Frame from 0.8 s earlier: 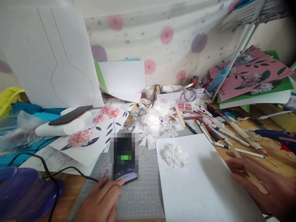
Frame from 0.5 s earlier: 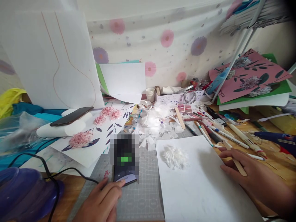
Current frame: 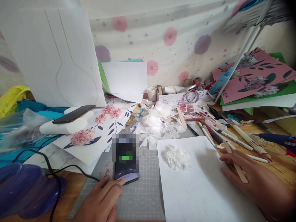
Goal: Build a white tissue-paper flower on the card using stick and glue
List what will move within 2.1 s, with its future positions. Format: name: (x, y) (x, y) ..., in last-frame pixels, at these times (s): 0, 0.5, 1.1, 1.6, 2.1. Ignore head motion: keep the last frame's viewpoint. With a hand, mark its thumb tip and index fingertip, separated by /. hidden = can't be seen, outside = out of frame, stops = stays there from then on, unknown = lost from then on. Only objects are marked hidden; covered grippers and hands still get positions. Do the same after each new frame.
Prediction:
white card with tissue-paper flower: (205, 182) (195, 183) (223, 172) (232, 175) (253, 174)
wooden craft stick: (237, 165) (231, 164) (263, 144) (266, 141) outside
left hand: (114, 199)/(122, 197) (114, 200)/(123, 199) (114, 201)/(122, 198) (121, 192)/(130, 186) (179, 169)/(182, 170)
right hand: (223, 167)/(220, 160) (218, 167)/(219, 165) (243, 144)/(243, 142) (245, 139)/(248, 139) (265, 135)/(272, 133)

